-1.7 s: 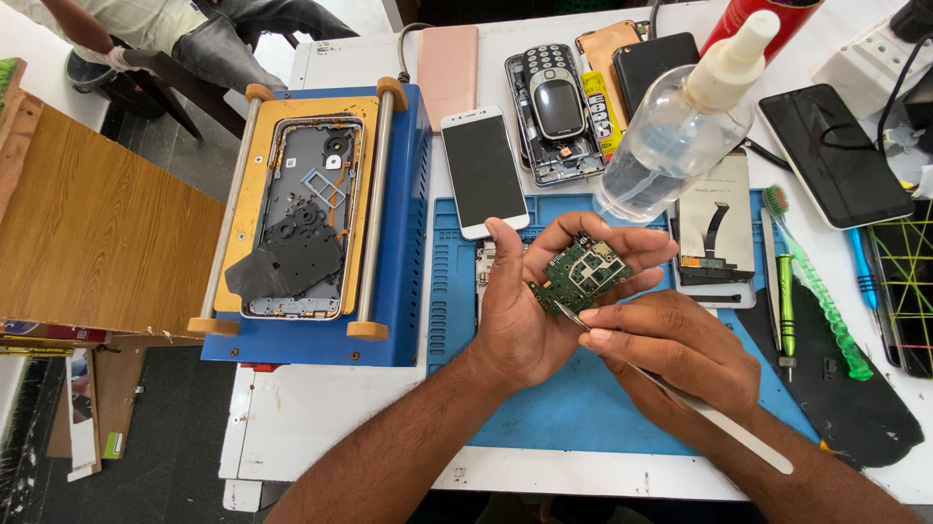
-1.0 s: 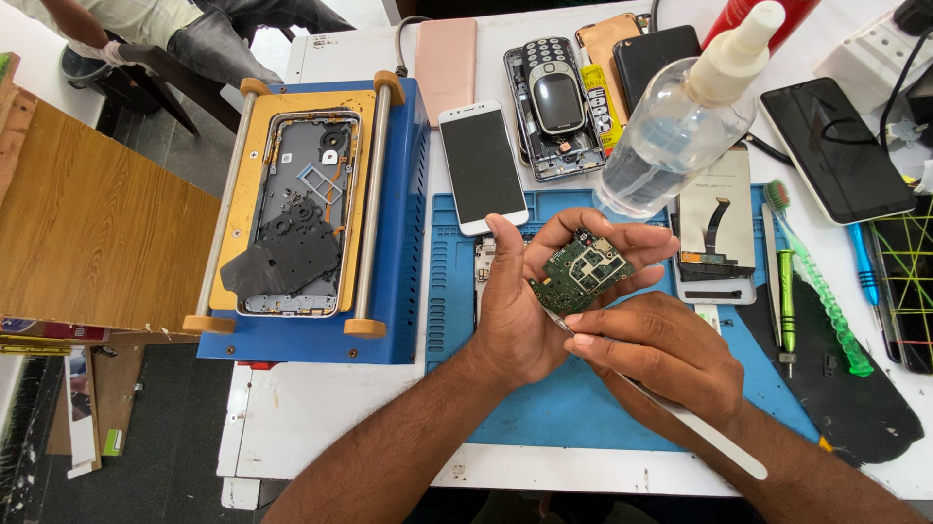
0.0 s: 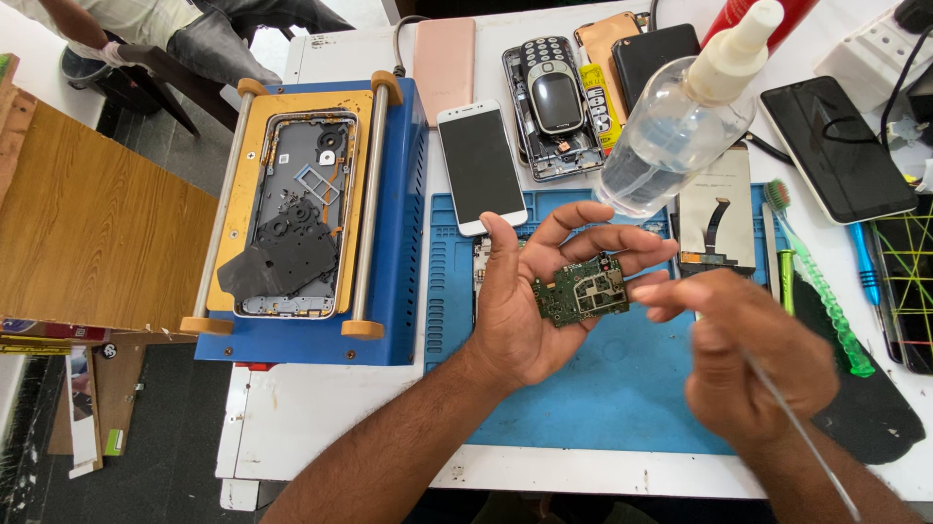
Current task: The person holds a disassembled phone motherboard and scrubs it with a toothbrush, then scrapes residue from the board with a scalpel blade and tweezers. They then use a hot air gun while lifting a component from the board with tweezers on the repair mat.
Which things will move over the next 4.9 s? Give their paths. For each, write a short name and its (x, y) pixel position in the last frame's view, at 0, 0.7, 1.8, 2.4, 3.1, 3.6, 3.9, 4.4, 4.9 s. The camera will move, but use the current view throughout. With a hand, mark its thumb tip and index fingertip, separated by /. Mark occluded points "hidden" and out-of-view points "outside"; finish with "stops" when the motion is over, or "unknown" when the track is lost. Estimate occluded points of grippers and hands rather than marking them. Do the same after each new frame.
green phone motherboard: (582, 290) (591, 307) (605, 307) (558, 307) (544, 331) stops
steel scalpel: (787, 412) (696, 337) (719, 342) (648, 345) (794, 255) (701, 230) (814, 220) outside (795, 229)
phone display panel with flex cable: (714, 211) (714, 211) (714, 211) (714, 211) (714, 211) (712, 188) (816, 133) (873, 147) (777, 153)
left hand: (481, 209)/(605, 222) (485, 211)/(622, 200) (558, 315)/(584, 259) (524, 292)/(552, 256) (531, 299)/(563, 279) stops
right hand: (682, 321)/(675, 305) (628, 354)/(628, 270) (636, 366)/(655, 268) (586, 356)/(590, 276) (725, 212)/(752, 211) (663, 227)/(716, 198) (768, 187)/(790, 168) (925, 164)/(817, 124) (743, 211)/(787, 167)

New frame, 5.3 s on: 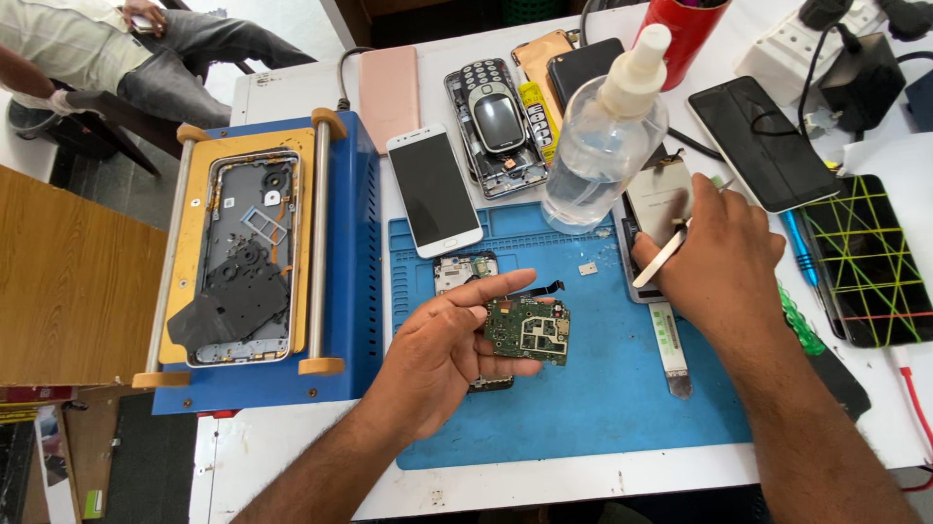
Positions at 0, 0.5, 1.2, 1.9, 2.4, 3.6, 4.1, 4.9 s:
green phone motherboard: (526, 329) (533, 327) (534, 316) (546, 308) (530, 310) (520, 306) stops
steel scalpel: (678, 237) (714, 276) (625, 347) (611, 329) (622, 360) (687, 305) (711, 296) (698, 339)
left hand: (481, 307)/(528, 280) (499, 325)/(536, 276) (499, 318)/(527, 265) (511, 311)/(532, 259) (525, 322)/(542, 280) (514, 316)/(528, 263) (525, 327)/(525, 274) (525, 328)/(533, 280)
right hand: (636, 248)/(702, 180) (659, 236)/(671, 223) (564, 372)/(553, 284) (552, 381)/(589, 293) (559, 350)/(559, 293) (613, 304)/(607, 278) (616, 303)/(611, 286) (594, 325)/(594, 305)

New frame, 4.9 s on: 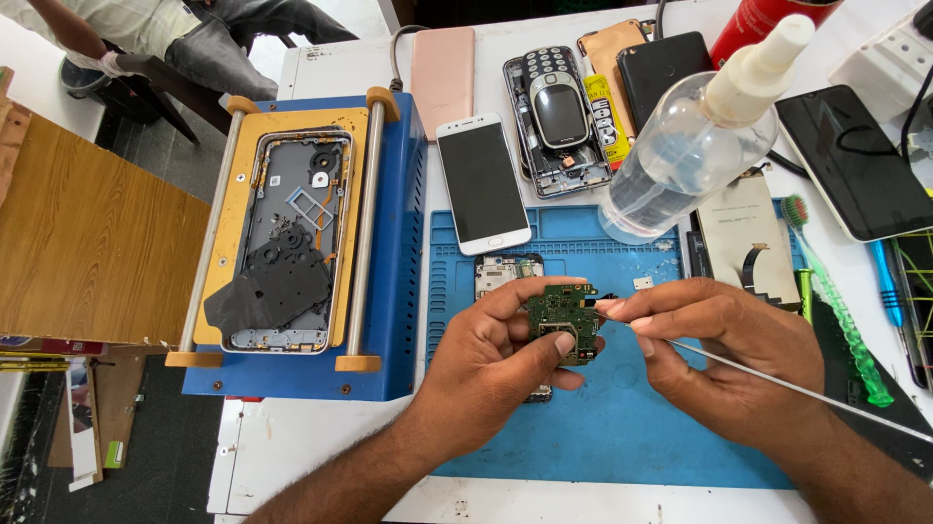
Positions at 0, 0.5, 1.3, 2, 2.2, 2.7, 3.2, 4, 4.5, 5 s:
green phone motherboard: (563, 323) (555, 329) (563, 346) (561, 343) (560, 345) (560, 345) (556, 346) stops
steel scalpel: (765, 377) (771, 351) (761, 387) (759, 389) (757, 386) (757, 388) (761, 388) (761, 388) (751, 385) (740, 385)
left hand: (567, 341)/(578, 290) (569, 341)/(576, 289) (579, 355)/(597, 295) (576, 352)/(593, 294) (578, 355)/(594, 297) (575, 355)/(595, 299) (572, 354)/(591, 299) (569, 341)/(596, 299) (562, 343)/(586, 301) (559, 337)/(583, 300)
right hand: (643, 347)/(647, 326) (656, 351)/(657, 329) (649, 396)/(648, 377) (645, 394)/(644, 380) (642, 392)/(643, 376) (644, 391)/(642, 377) (643, 400)/(642, 382) (637, 395)/(635, 377) (632, 392)/(629, 377) (624, 392)/(624, 380)

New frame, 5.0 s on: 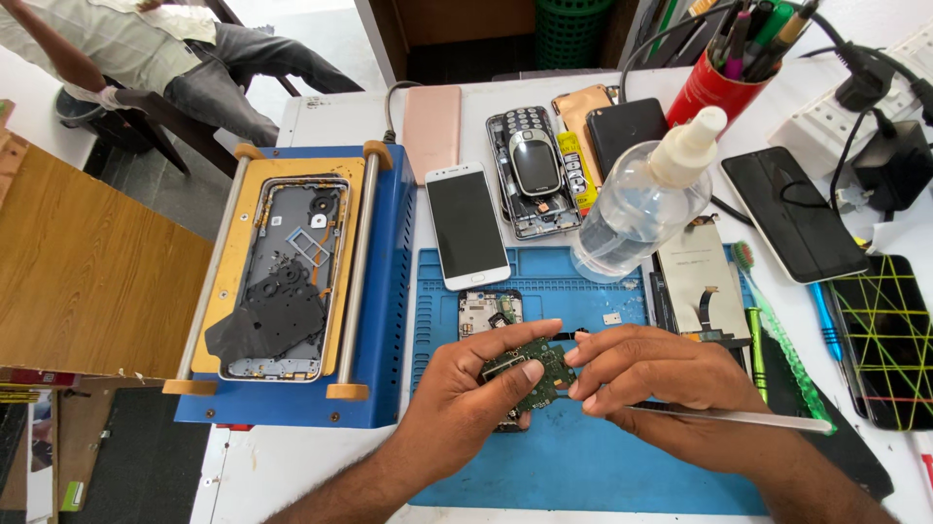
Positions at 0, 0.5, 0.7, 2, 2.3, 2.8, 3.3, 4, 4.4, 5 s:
green phone motherboard: (529, 373) (532, 366) (531, 347) (533, 334) (527, 332) (536, 332) (534, 330) (534, 331) (533, 332) (559, 368)
steel scalpel: (700, 413) (701, 403) (729, 382) (708, 384) (698, 419) (692, 432) (689, 440) (687, 444) (683, 435) (712, 406)
left hand: (536, 368)/(559, 333) (528, 353)/(557, 325) (514, 341)/(518, 306) (524, 338)/(560, 325) (511, 332)/(546, 320) (524, 341)/(556, 323) (521, 339)/(553, 322) (521, 342)/(553, 321) (522, 340)/(551, 317) (517, 356)/(572, 354)
right hand: (597, 421)/(596, 409) (602, 415)/(604, 404) (620, 395)/(623, 382) (633, 378)/(625, 340) (611, 385)/(608, 360) (602, 384)/(602, 359) (597, 387)/(593, 362) (596, 387)/(595, 367) (597, 388)/(593, 363) (625, 363)/(616, 329)

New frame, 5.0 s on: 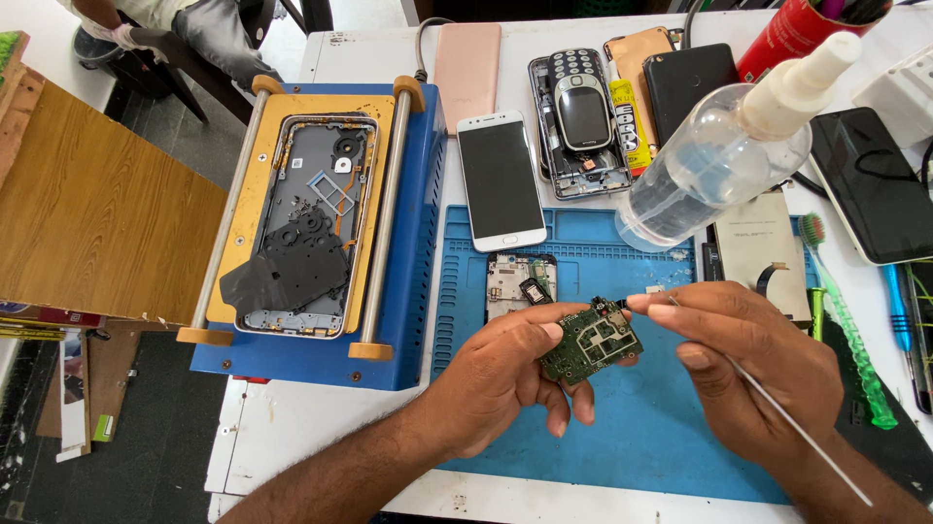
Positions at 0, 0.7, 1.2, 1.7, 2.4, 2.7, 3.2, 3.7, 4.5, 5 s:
green phone motherboard: (590, 341) (583, 324) (595, 316) (594, 314) (592, 323) (595, 322) (592, 321) (590, 327) (598, 318) (605, 312)
steel scalpel: (765, 393) (711, 377) (722, 373) (717, 380) (697, 391) (700, 389) (697, 389) (686, 402) (711, 383) (725, 373)
left hand: (546, 325)/(604, 326) (517, 296)/(589, 289) (529, 311)/(588, 284) (544, 313)/(578, 267) (552, 314)/(570, 265) (552, 312)/(572, 264) (546, 306)/(569, 260) (550, 312)/(569, 266) (540, 309)/(570, 263) (550, 314)/(577, 266)
right hand: (667, 341)/(661, 304) (624, 371)/(645, 314) (631, 363)/(671, 310) (632, 364)/(661, 311) (624, 377)/(641, 334) (626, 375)/(643, 332) (625, 371)/(642, 333) (622, 385)/(628, 348) (637, 374)/(656, 327) (647, 362)/(671, 316)

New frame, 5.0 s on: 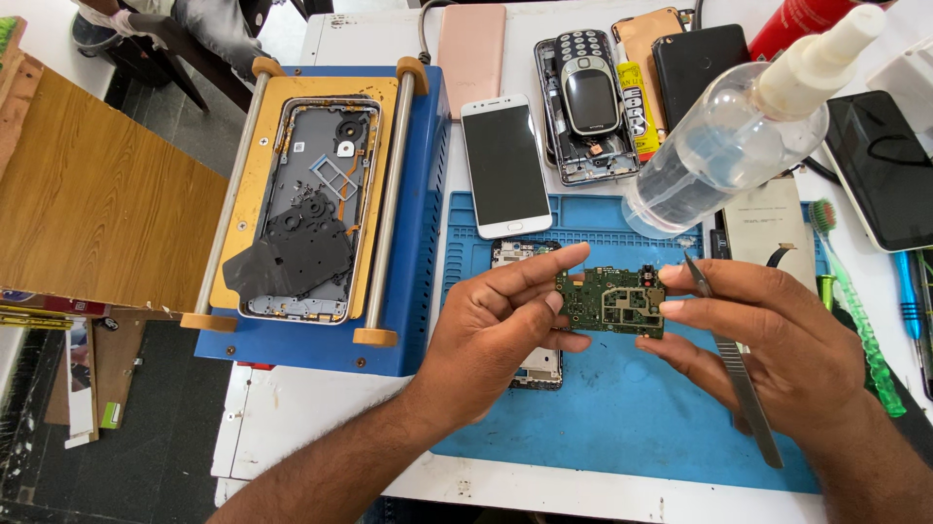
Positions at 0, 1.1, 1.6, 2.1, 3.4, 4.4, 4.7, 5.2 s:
green phone motherboard: (611, 300) (605, 320) (578, 332) (581, 333) (576, 333) (583, 338) stops
steel scalpel: (732, 361) (697, 408) (761, 423) (710, 417) (723, 407) (746, 417) stops
left hand: (555, 301)/(582, 253) (571, 317)/(604, 245) (565, 312)/(620, 283) (574, 318)/(618, 273) (562, 314)/(617, 277) (571, 319)/(609, 290) stops
right hand: (653, 350)/(678, 303) (609, 403)/(650, 342) (668, 373)/(661, 327) (662, 394)/(638, 357) (658, 369)/(670, 353) (641, 357)/(652, 343) (642, 351)/(652, 338) (642, 349)/(653, 340)

